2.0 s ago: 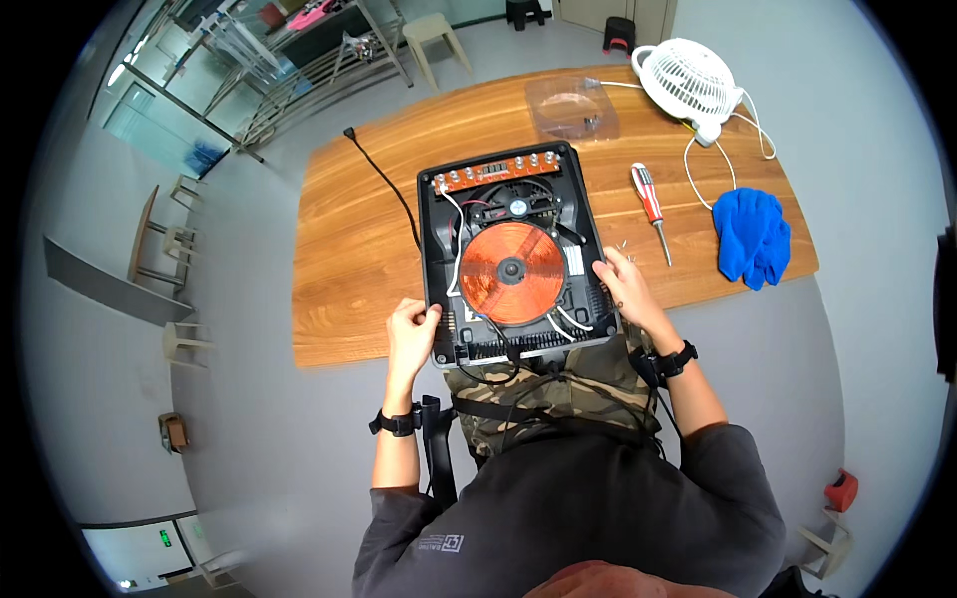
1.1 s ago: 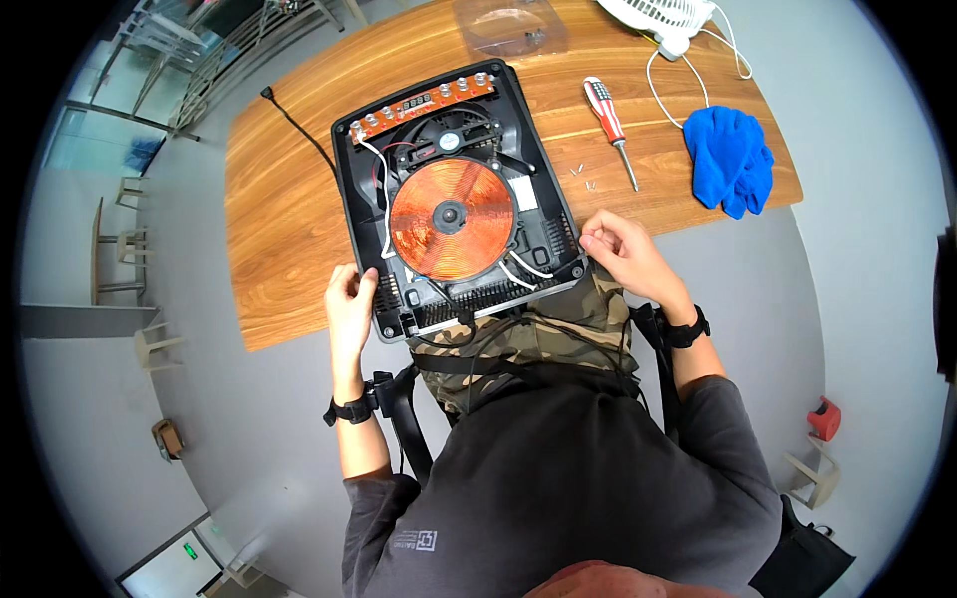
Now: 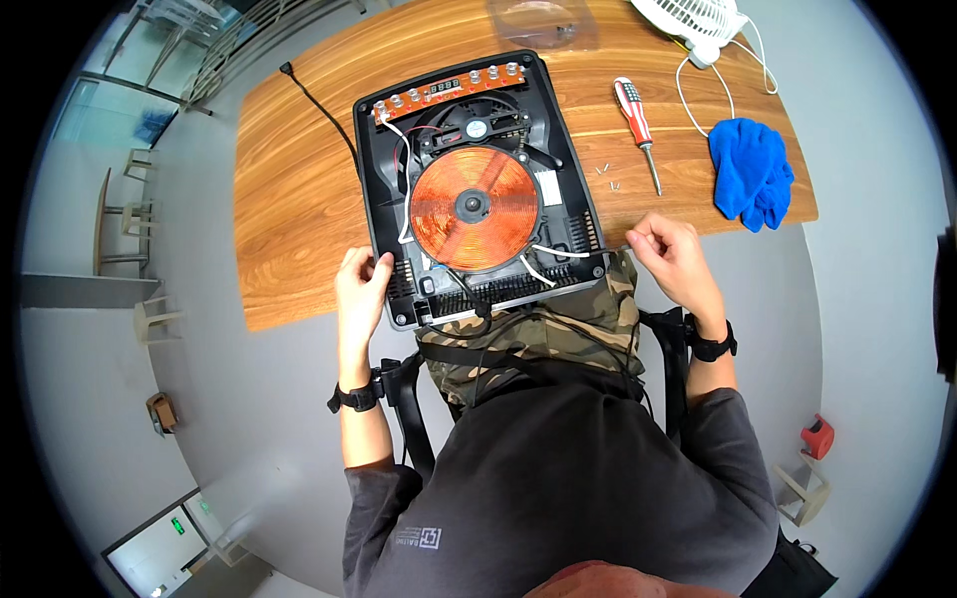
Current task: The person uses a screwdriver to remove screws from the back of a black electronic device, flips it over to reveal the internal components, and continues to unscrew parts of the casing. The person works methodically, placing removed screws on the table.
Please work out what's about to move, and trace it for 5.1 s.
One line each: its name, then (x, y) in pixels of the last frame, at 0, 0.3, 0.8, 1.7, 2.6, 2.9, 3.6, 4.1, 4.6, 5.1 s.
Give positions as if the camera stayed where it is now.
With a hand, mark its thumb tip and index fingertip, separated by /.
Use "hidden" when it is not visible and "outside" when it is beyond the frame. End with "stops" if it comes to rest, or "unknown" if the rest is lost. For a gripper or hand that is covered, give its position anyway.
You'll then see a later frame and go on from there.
red and white screwdriver: (637, 126) (637, 126) (637, 126) (643, 121) (580, 191) (572, 165) (635, 145) (681, 130) (696, 143) (680, 149)
left hand: (388, 257)/(383, 260) (390, 256)/(384, 260) (389, 252)/(380, 261) (407, 245)/(399, 245) (416, 244)/(403, 239) (414, 243)/(406, 235) (392, 247)/(384, 256) (369, 254)/(368, 262) (366, 252)/(367, 252) (366, 246)/(367, 251)
right hand: (628, 236)/(643, 248) (634, 232)/(645, 246) (657, 133)/(675, 146) (624, 106)/(655, 105) (602, 145)/(636, 151) (585, 122)/(625, 124) (633, 104)/(642, 108) (654, 73)/(658, 68) (673, 84)/(686, 75) (669, 92)/(675, 84)

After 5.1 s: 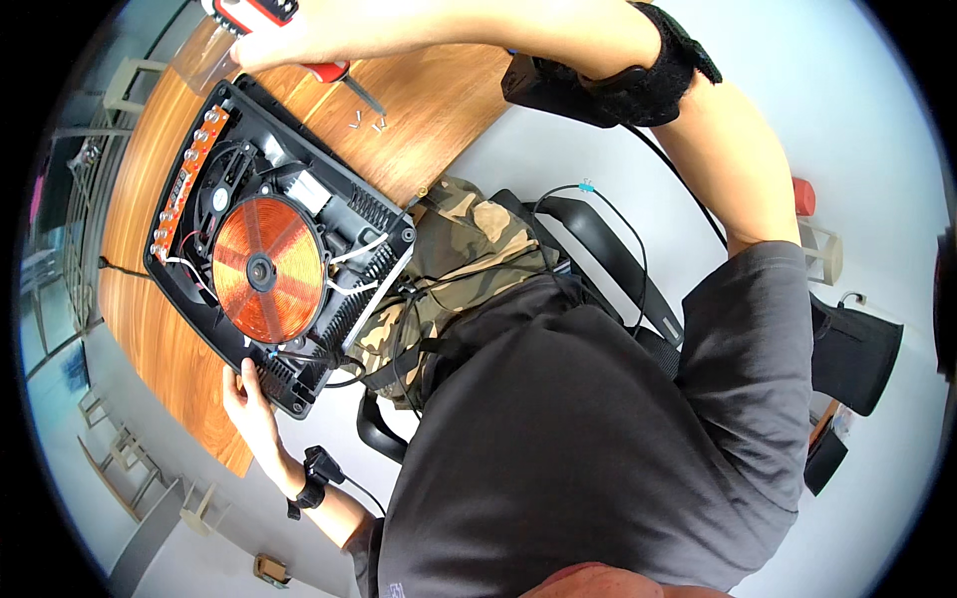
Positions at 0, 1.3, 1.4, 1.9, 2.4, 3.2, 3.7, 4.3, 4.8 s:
red and white screwdriver: (311, 60) (185, 147) (201, 139) (193, 154) (199, 157) (188, 156) (181, 158) (169, 162) (179, 156)
left hand: (244, 357)/(250, 356) (219, 329)/(228, 346) (221, 328)/(230, 348) (174, 317)/(177, 330) (151, 223)/(145, 214) (175, 163)/(157, 119) (201, 134)/(155, 157) (172, 171)/(149, 144) (168, 137)/(139, 157)
right hand: (250, 22)/outside (157, 172)/(172, 126) (175, 177)/(185, 114) (179, 205)/(182, 143) (191, 207)/(188, 152) (206, 193)/(201, 151) (207, 178)/(201, 122) (190, 198)/(193, 142) (203, 164)/(190, 113)

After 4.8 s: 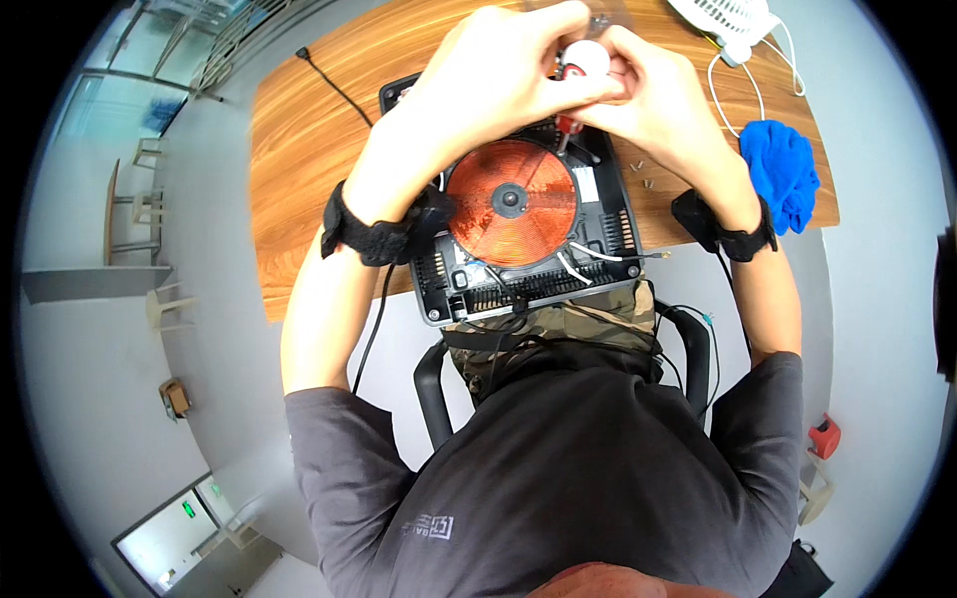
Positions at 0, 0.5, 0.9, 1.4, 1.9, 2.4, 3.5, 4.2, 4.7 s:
left hand: (616, 79)/(565, 50) (603, 74)/(587, 40) (606, 82)/(549, 57) (599, 69)/(569, 43) (602, 79)/(549, 52) (604, 89)/(559, 55) (589, 91)/(577, 58) (601, 95)/(553, 63) (610, 92)/(559, 53)
right hand: (573, 102)/(591, 62) (577, 116)/(582, 77) (568, 115)/(573, 67) (557, 109)/(575, 76) (557, 120)/(571, 76) (564, 115)/(579, 75) (568, 124)/(580, 101) (568, 118)/(577, 79) (567, 116)/(575, 77)

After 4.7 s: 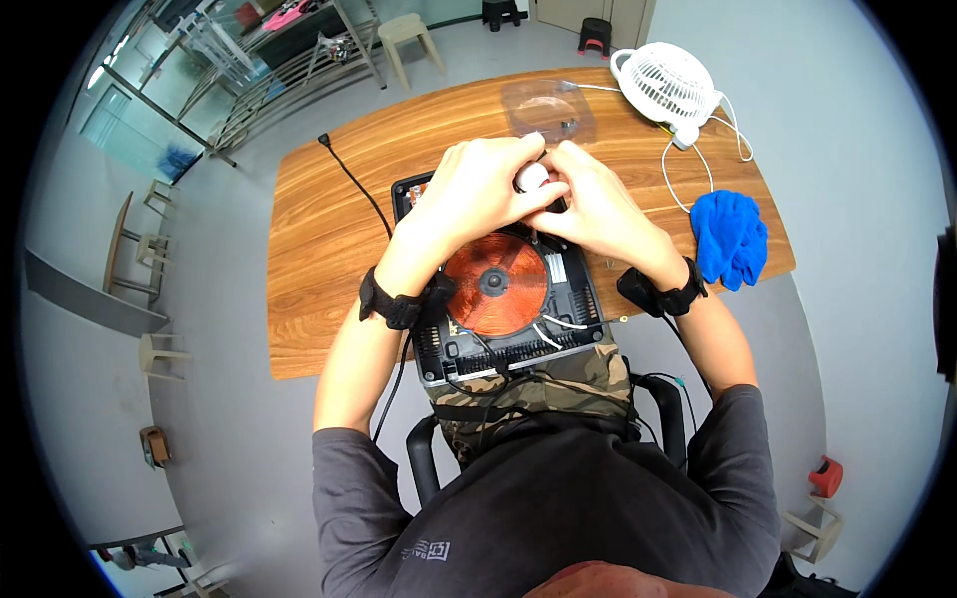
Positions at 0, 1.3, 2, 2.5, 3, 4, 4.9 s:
red and white screwdriver: (534, 184) (530, 180) (531, 181) (537, 180) (539, 182) (553, 184) (628, 190)
left hand: (565, 191)/(530, 163) (558, 178)/(514, 162) (566, 181)/(521, 165) (560, 187)/(524, 164) (557, 195)/(533, 168) (529, 241)/(523, 230) (589, 214)/(585, 213)
right hand: (537, 211)/(543, 180) (532, 206)/(538, 169) (528, 211)/(537, 166) (533, 212)/(537, 175) (531, 212)/(531, 176) (534, 200)/(547, 177) (609, 197)/(621, 169)

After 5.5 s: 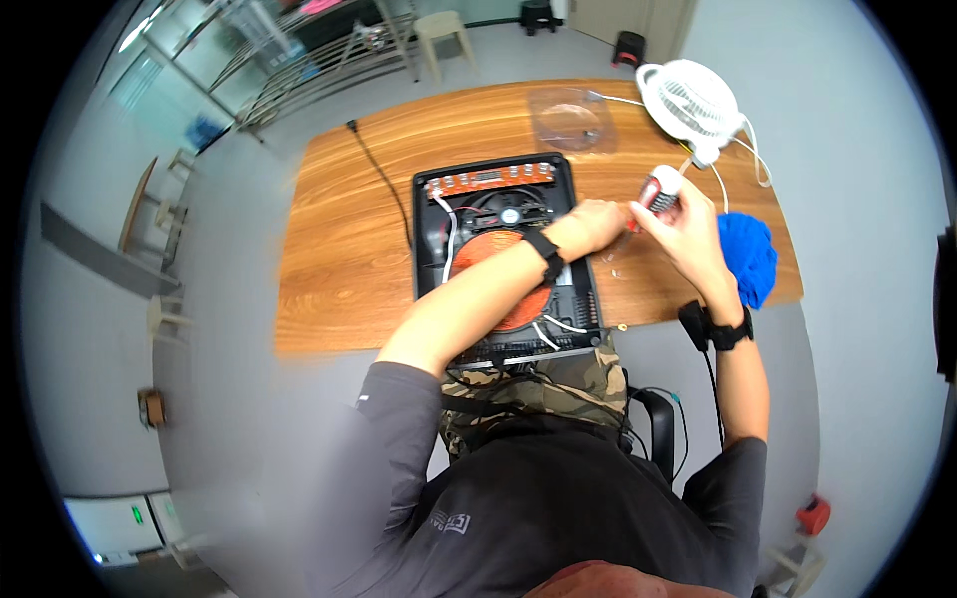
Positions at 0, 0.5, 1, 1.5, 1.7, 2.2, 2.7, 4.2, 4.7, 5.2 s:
red and white screwdriver: (649, 205) (635, 195) (475, 259) (478, 291) (473, 296) (474, 288) (479, 288) (465, 272) (451, 281) (464, 277)
left hand: (620, 229)/(615, 228) (600, 215)/(599, 209) (448, 248)/(445, 241) (451, 267)/(449, 257) (457, 269)/(461, 251) (456, 263)/(460, 247) (460, 260)/(464, 247) (488, 272)/(450, 252) (478, 272)/(439, 258) (492, 282)/(441, 264)
right hand: (634, 208)/(648, 190) (617, 198)/(628, 183) (461, 281)/(473, 246) (466, 315)/(469, 279) (462, 317)/(462, 280) (461, 316)/(463, 278) (467, 314)/(468, 274) (460, 309)/(465, 269) (457, 305)/(469, 273) (469, 303)/(489, 268)

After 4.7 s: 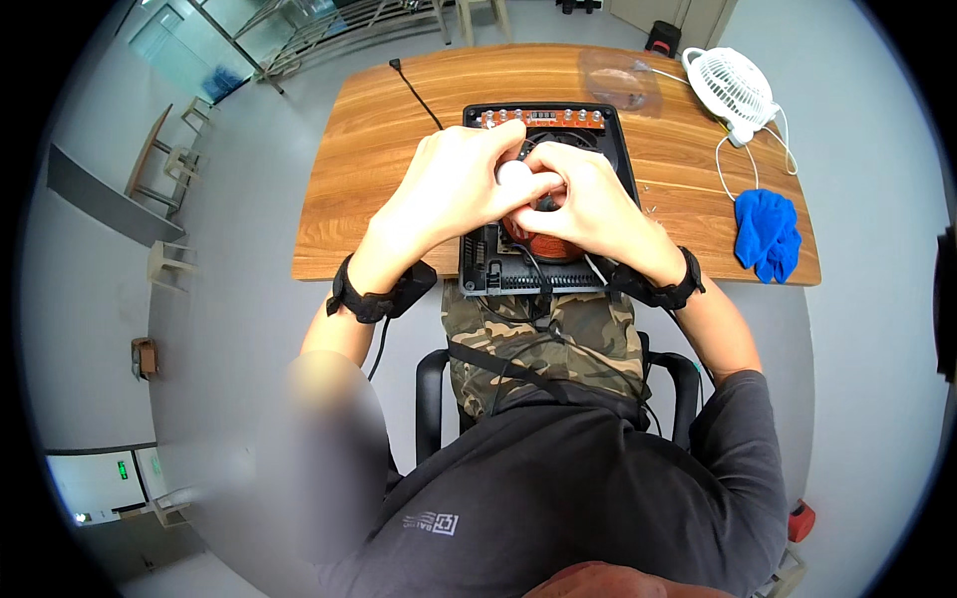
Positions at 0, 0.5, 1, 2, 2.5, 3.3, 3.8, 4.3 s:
red and white screwdriver: (514, 188) (528, 186) (524, 191) (538, 184) (534, 188) (533, 192) (533, 183) (530, 180)
left hand: (545, 180)/(506, 161) (560, 191)/(509, 166) (544, 200)/(510, 176) (558, 197)/(525, 167) (548, 202)/(535, 167) (538, 194)/(549, 164) (565, 198)/(521, 164) (554, 193)/(519, 160)
right hand: (517, 215)/(533, 184) (527, 217)/(551, 185) (526, 221)/(555, 196) (530, 216)/(541, 184) (530, 223)/(535, 200) (537, 222)/(540, 194) (533, 216)/(532, 173) (536, 211)/(536, 172)

